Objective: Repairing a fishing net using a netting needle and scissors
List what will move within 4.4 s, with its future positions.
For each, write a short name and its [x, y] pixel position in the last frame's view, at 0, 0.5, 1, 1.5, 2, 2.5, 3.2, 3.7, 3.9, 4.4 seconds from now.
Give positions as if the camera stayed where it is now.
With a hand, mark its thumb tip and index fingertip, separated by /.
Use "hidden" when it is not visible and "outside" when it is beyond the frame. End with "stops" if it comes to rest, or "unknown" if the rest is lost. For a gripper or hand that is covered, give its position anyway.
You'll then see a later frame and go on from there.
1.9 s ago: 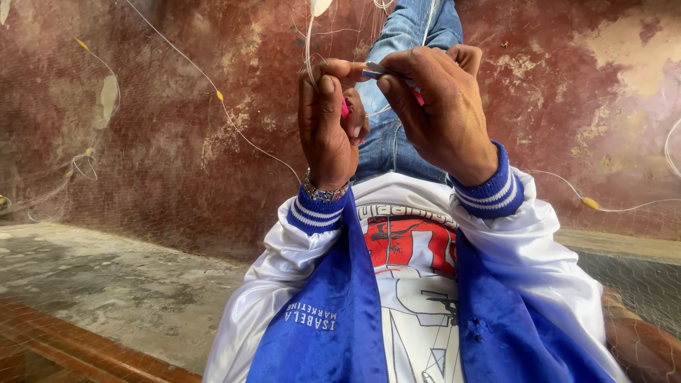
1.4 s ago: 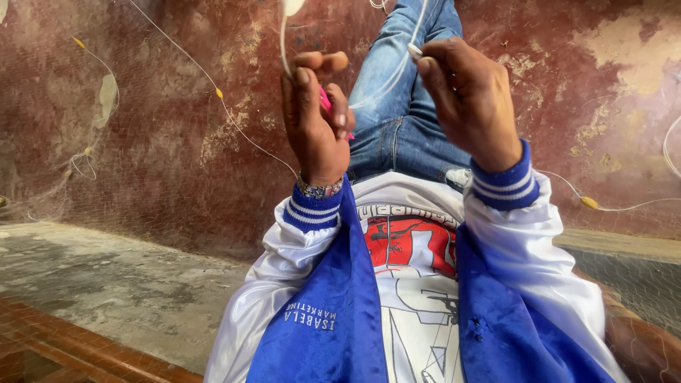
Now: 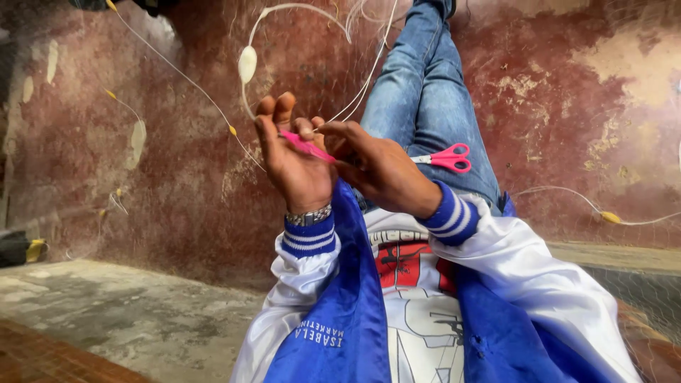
pink netting needle: [308, 147] [386, 87] [450, 53] [477, 93] [469, 103] [470, 96] [470, 84] [473, 9] outside outside
fishing net with white float line: [247, 101] [242, 85] [263, 59] [385, 59] [336, 28] [358, 25] [345, 32] [342, 12] [363, 1] outside
left hand: [261, 119]/[270, 101] [248, 109]/[252, 89] [275, 73]/[281, 63] [358, 51]/[419, 26] [348, 48]/[366, 36] [362, 44]/[378, 52] [374, 49]/[359, 57] [394, 54]/[371, 54] [412, 52]/[389, 48] [439, 54]/[408, 52]
right hand: [332, 166]/[317, 126] [380, 81]/[348, 93] [427, 78]/[412, 77] [448, 111]/[432, 109] [439, 116]/[427, 119] [440, 108]/[431, 111] [441, 96]/[430, 96] [476, 13]/[469, 11] outside outside

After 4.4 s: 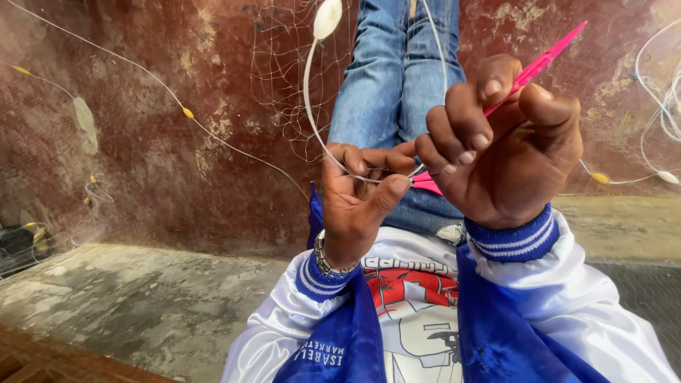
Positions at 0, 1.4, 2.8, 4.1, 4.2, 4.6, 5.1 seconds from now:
pink netting needle: [532, 70] [463, 180] [466, 139] [373, 166] [358, 181] [378, 265] [409, 167]
fishing net with white float line: [308, 101] [292, 110] [290, 118] [285, 112] [290, 111] [279, 113] [283, 111]
left hand: [401, 183]/[360, 174] [374, 176]/[339, 174] [370, 171]/[335, 171] [374, 178]/[338, 181] [374, 184]/[340, 184] [365, 167]/[330, 171] [368, 171]/[331, 175]
right hand: [531, 95]/[490, 102] [429, 171]/[430, 147] [426, 147]/[423, 143] [386, 185]/[391, 145] [367, 183]/[361, 157] [392, 264]/[373, 253] [409, 175]/[402, 156]

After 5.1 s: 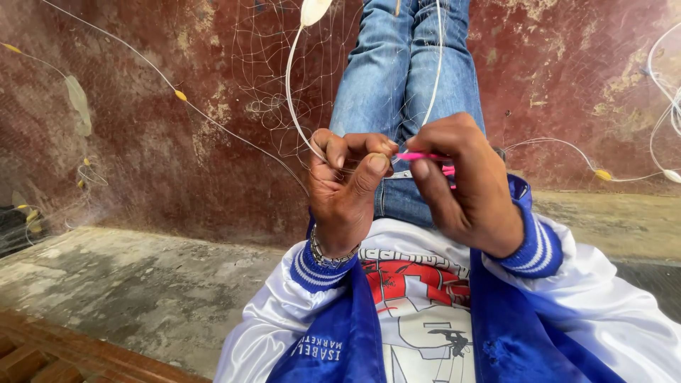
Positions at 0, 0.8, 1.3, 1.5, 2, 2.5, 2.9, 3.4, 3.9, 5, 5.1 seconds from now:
pink netting needle: [424, 157] [458, 203] [396, 262] [394, 246] [384, 151] [388, 177] [428, 165] [461, 236] [456, 129] [339, 309] [353, 312]
fishing net with white float line: [291, 94] [273, 96] [295, 95] [280, 99] [271, 99] [305, 95] [283, 97] [283, 99] [278, 98] [296, 91] [285, 93]
left hand: [379, 161]/[339, 164] [358, 146]/[324, 159] [376, 156]/[344, 168] [376, 162]/[335, 170] [354, 151]/[328, 169] [375, 155]/[346, 163] [363, 151]/[333, 160] [366, 153]/[336, 160] [357, 162]/[337, 164] [356, 163]/[377, 177] [345, 159]/[365, 172]
right hand: [423, 166]/[417, 146] [463, 207]/[456, 186] [403, 246]/[367, 239] [391, 257]/[369, 238] [403, 159]/[393, 143] [387, 201]/[363, 193] [422, 179]/[420, 152] [457, 230]/[423, 227] [460, 133]/[454, 117] [349, 301]/[326, 301] [378, 314]/[340, 307]

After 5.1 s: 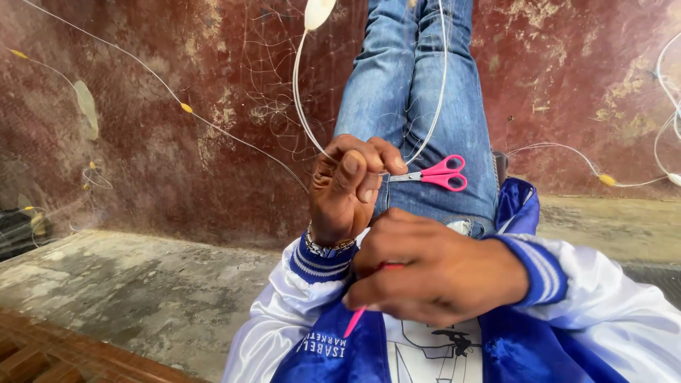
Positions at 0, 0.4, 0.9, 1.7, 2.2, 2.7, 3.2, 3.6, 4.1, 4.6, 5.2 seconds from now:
pink netting needle: [362, 306] [415, 112] [354, 278] [356, 341] [383, 244] [410, 145] [358, 161] [639, 276] [605, 366] [409, 143] [427, 143]
fishing net with white float line: [297, 94] [296, 95] [304, 90] [303, 91] [314, 79] [295, 82] [304, 84] [296, 86] [295, 86] [289, 88] [245, 85]
left hand: [354, 158]/[373, 171] [344, 157]/[364, 169] [347, 153]/[363, 162] [389, 165]/[387, 154] [387, 145]/[385, 141] [324, 131]/[364, 151] [347, 141]/[361, 149] [347, 138]/[372, 143] [359, 141]/[365, 132] [321, 129]/[356, 116] [278, 117]/[297, 105]
right hand: [387, 308]/[349, 303] [421, 104]/[418, 101] [335, 302]/[320, 299] [375, 380]/[337, 380] outside [414, 137]/[393, 134] [371, 173]/[350, 137] [628, 282]/[525, 261] [604, 367]/[547, 335] [400, 165]/[390, 127] [428, 155]/[428, 143]

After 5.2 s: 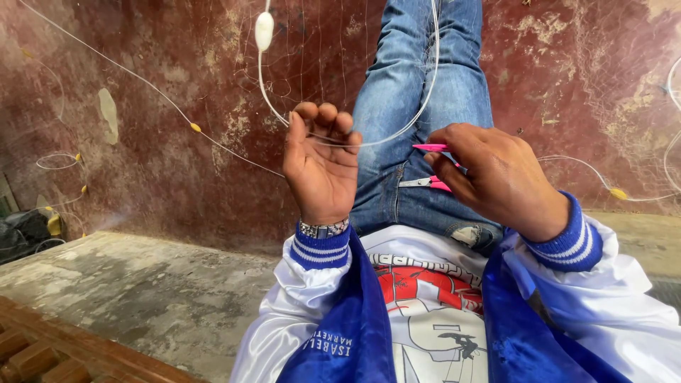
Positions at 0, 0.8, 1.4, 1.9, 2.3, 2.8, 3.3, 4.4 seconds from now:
pink netting needle: [434, 148] [439, 154] [419, 138] [393, 156] [371, 253] [371, 279] [410, 309] [389, 187]
fishing net with white float line: [265, 90] [264, 86] [288, 97] [301, 95] [311, 84] [308, 80] [336, 79] [322, 87]
left hand: [294, 120]/[312, 110] [290, 117]/[310, 117] [344, 145]/[329, 149] [355, 148]/[336, 152] [348, 148]/[336, 140] [366, 140]/[350, 134] [359, 138]/[367, 136] [349, 147]/[363, 145]
right hand: [434, 159]/[435, 148] [442, 166]/[440, 148] [424, 142]/[417, 129] [401, 165]/[402, 135] [364, 272]/[355, 274] [358, 337]/[337, 331] [406, 293]/[409, 295] [391, 188]/[368, 174]

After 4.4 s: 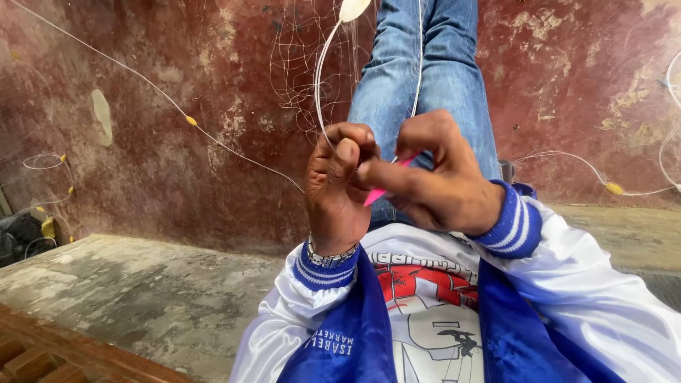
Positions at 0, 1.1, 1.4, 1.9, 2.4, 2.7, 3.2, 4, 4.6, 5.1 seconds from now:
pink netting needle: [387, 185] [590, 220] [593, 238] [419, 134] [370, 174] [597, 274] [598, 288] [397, 139] [400, 175] [403, 183]
fishing net with white float line: [318, 85] [308, 87] [339, 94] [306, 94] [325, 88] [303, 91] [293, 85] [284, 90] [298, 89] [313, 90]
left hand: [346, 145]/[361, 143] [364, 136]/[350, 127] [393, 159]/[377, 167] [344, 145]/[347, 148] [361, 147]/[366, 147] [344, 139]/[338, 137] [336, 134]/[328, 131] [321, 141]/[316, 129] [332, 127]/[322, 118] [321, 119]/[343, 104]
right hand: [390, 186]/[366, 172] [633, 215]/[615, 237] [629, 248]/[613, 241] [409, 133]/[402, 121] [379, 170]/[359, 159] [532, 252]/[540, 250] [563, 283]/[522, 268] [411, 137]/[402, 128] [407, 179]/[396, 169] [412, 186]/[403, 179]

